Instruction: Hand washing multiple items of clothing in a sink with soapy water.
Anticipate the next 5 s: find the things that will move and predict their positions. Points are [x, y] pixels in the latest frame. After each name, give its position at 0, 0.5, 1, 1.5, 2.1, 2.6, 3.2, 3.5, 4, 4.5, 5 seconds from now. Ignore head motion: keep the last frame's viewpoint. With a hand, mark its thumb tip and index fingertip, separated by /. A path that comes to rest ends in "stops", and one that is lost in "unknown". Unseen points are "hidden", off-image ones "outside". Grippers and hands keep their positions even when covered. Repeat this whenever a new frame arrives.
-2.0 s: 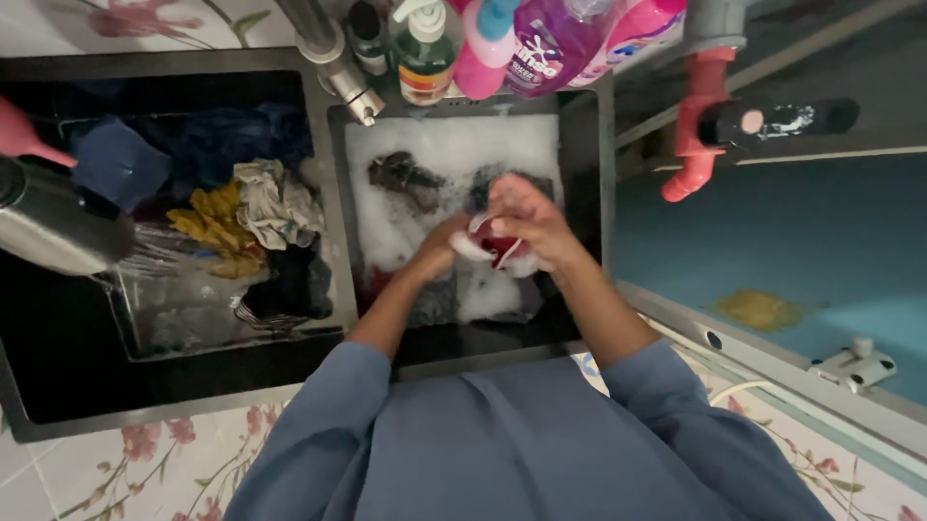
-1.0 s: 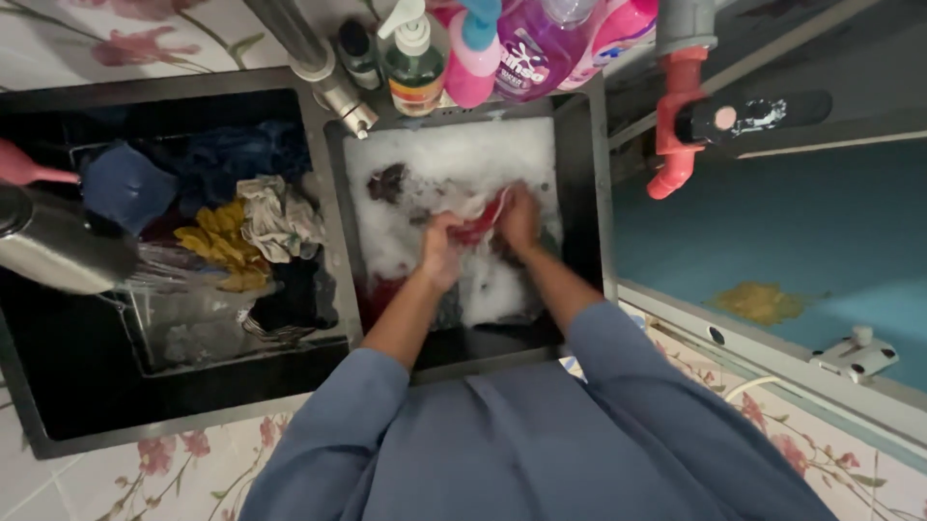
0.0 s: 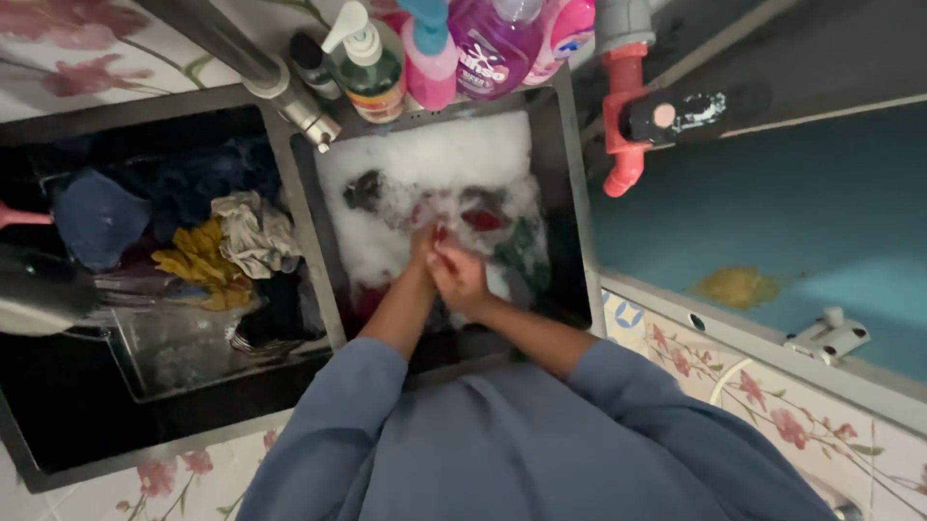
red and white garment with lettering: [452, 232] [437, 254] [442, 222] [456, 206] [488, 205] [463, 207] [469, 229] [455, 218] [458, 240] [453, 226] [445, 216]
left hand: [437, 209]/[460, 211] [437, 205]/[454, 201] [437, 196]/[436, 195] [439, 195]/[453, 198] [457, 189]/[470, 194] [457, 193]/[467, 187] [443, 192]/[460, 205] [443, 191]/[474, 195] [430, 203]/[452, 203] [413, 194]/[417, 193] [434, 197]/[451, 195]
right hand: [437, 246]/[439, 242] [445, 247]/[442, 222] [451, 232]/[442, 224] [466, 205]/[464, 183] [499, 162]/[502, 160] [485, 168]/[477, 172] [466, 188]/[468, 177] [445, 244]/[439, 231] [477, 198]/[461, 188] [476, 169]/[472, 174] [449, 224]/[445, 208]

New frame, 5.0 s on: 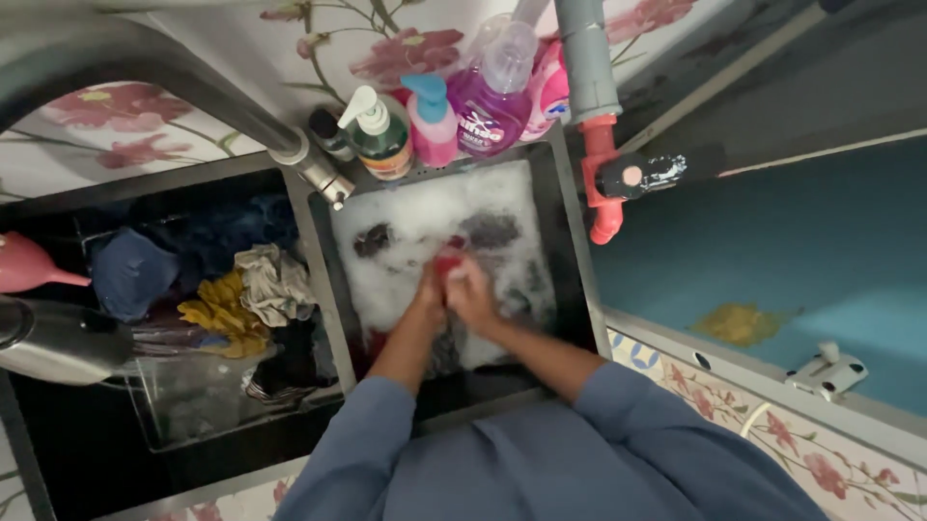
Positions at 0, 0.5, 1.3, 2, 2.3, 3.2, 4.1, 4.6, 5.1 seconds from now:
red and white garment with lettering: [449, 265] [464, 251] [447, 274] [463, 250] [469, 269] [475, 238] [490, 271] [485, 279] [294, 344]
left hand: [438, 247]/[454, 244] [411, 241]/[438, 229] [456, 256]/[471, 263] [454, 248]/[473, 259] [448, 249]/[467, 253] [430, 257]/[442, 256] [512, 312]/[459, 234] [514, 319]/[508, 284] [334, 355]/[320, 350]
right hand: [453, 273]/[449, 257] [508, 232]/[491, 236] [467, 292]/[460, 287] [471, 252]/[468, 248] [485, 240]/[485, 230] [462, 253]/[469, 234] [470, 264]/[471, 254] [455, 274]/[463, 276] [478, 263]/[468, 252]

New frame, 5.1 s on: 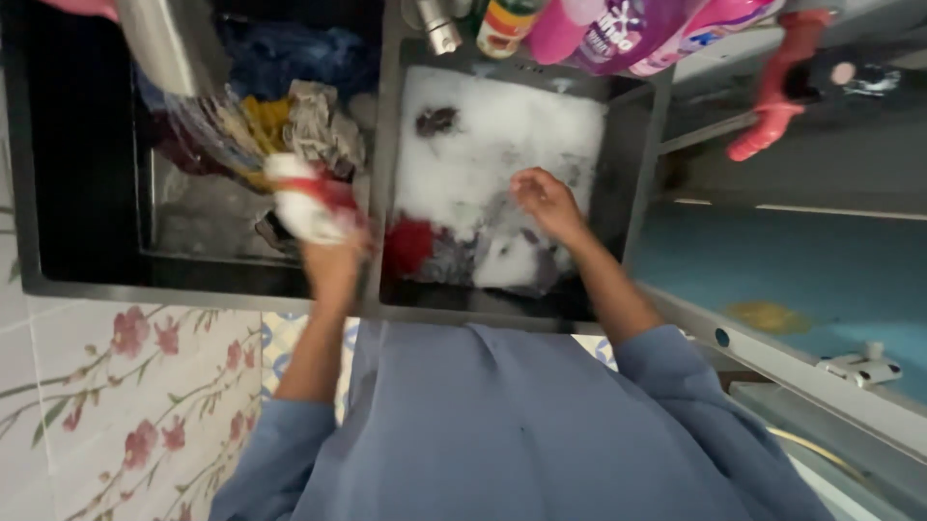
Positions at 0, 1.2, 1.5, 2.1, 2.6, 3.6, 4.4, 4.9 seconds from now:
red and white garment with lettering: [314, 201] [191, 192] stops
red garment: [408, 246] [507, 170] [511, 179] [489, 191] [500, 215] [485, 195] [496, 198] [474, 206]
left hand: [357, 221]/[344, 211] [473, 192]/[461, 173] [465, 208]/[466, 199] [474, 192]/[490, 192] [487, 179]/[505, 193] [478, 193]/[499, 212] [476, 182]/[487, 183] [476, 178]/[494, 191]
right hand: [524, 189]/[518, 176] [558, 147]/[561, 136] [484, 179]/[487, 151] [507, 186]/[510, 168] [509, 177]/[510, 172] [493, 196]/[485, 180] [517, 177]/[517, 156] [479, 223]/[479, 217]

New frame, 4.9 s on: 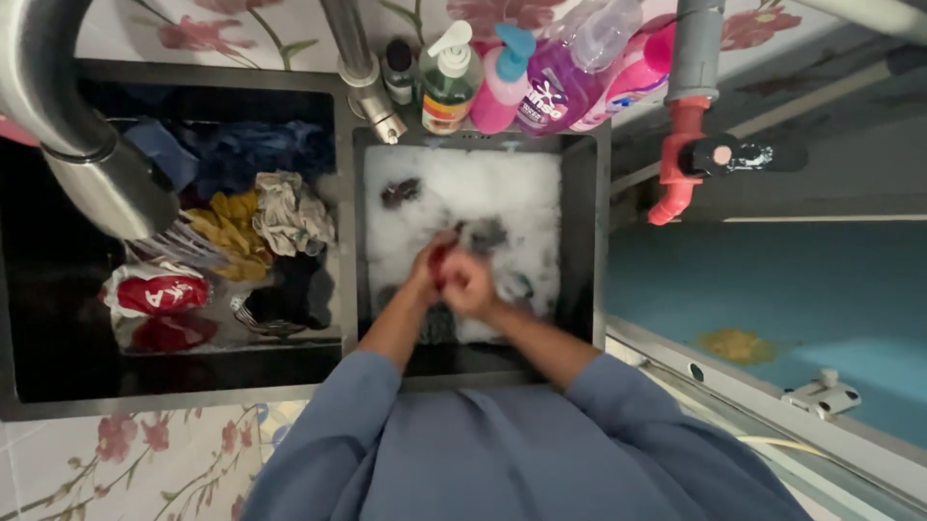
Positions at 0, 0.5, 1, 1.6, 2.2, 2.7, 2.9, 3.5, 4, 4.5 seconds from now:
red garment: [442, 263] [463, 232] [468, 248] [504, 258] [497, 271] [472, 252] [485, 264] [481, 243] [502, 254] [464, 259]
left hand: [441, 234]/[460, 244] [431, 221]/[438, 228] [457, 236]/[462, 238] [483, 257]/[472, 225] [483, 251]/[473, 245] [507, 275]/[497, 264] [554, 321]/[548, 307] [459, 261]/[440, 262] [435, 252]/[427, 246] [457, 238]/[454, 231]
right hand: [448, 280]/[448, 275] [484, 239]/[484, 226] [485, 248]/[487, 232] [522, 281]/[518, 230] [503, 263]/[501, 245] [476, 267]/[469, 253] [451, 235]/[438, 225] [469, 230]/[457, 213] [536, 240]/[504, 229] [544, 266]/[534, 262]

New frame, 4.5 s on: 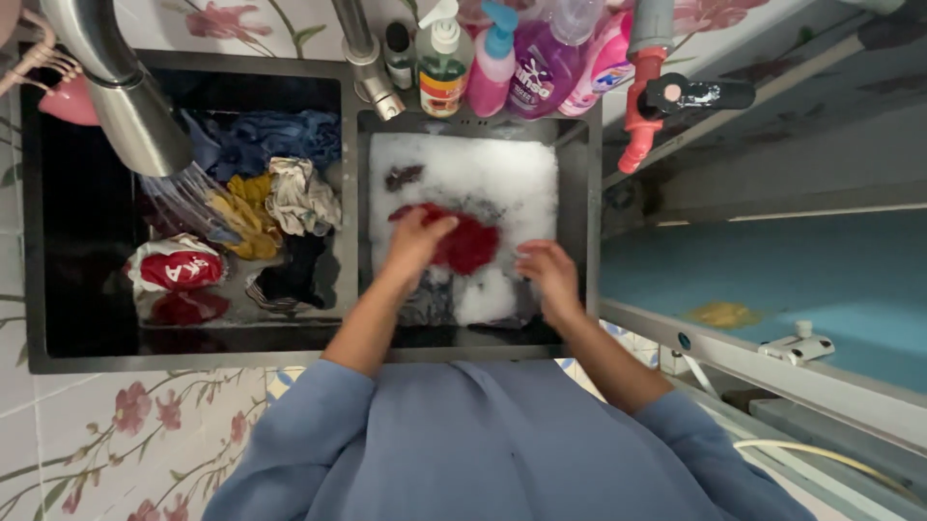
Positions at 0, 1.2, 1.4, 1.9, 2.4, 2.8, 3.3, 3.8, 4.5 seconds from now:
red garment: [458, 240] [458, 215] [458, 229] [459, 201] [455, 204] [445, 209] [444, 216] [454, 225] [446, 216]
left hand: [450, 219]/[448, 215] [451, 245]/[456, 232] [439, 229]/[428, 196] [435, 212]/[438, 171] [424, 200]/[423, 195] [446, 210]/[470, 208] [464, 208]/[483, 210] [447, 194]/[463, 205] [448, 224]/[460, 246]
right hand: [537, 251]/[527, 247] [437, 259]/[450, 216] [470, 219]/[463, 198] [474, 188]/[470, 165] [492, 186]/[487, 175] [461, 224]/[452, 218] [441, 234]/[445, 235] [447, 227]/[455, 212] [468, 218]/[461, 210]

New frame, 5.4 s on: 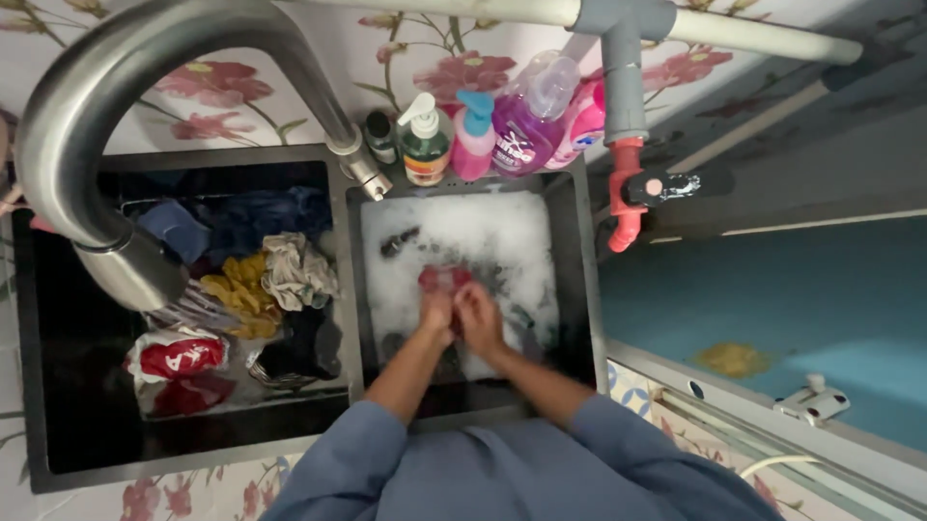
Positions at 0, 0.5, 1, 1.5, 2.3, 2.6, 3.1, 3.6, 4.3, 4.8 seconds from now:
red garment: [448, 288] [469, 307] [456, 295] [444, 295] [456, 294] [457, 276] [456, 295] [461, 312] [476, 293] [356, 328]
left hand: [444, 279]/[462, 279] [453, 281]/[447, 291] [443, 276]/[455, 280] [443, 272]/[460, 275] [459, 274]/[467, 275] [451, 263]/[472, 274] [465, 279]/[478, 278] [458, 276]/[457, 266] [453, 274]/[480, 272] [330, 319]/[348, 308]
right hand: [462, 295]/[459, 297] [469, 283]/[458, 274] [452, 319]/[456, 311] [454, 311]/[450, 302] [462, 294]/[459, 278] [468, 291]/[458, 270] [470, 289]/[471, 279] [454, 313]/[455, 307] [475, 259]/[471, 279] [448, 277]/[441, 270]

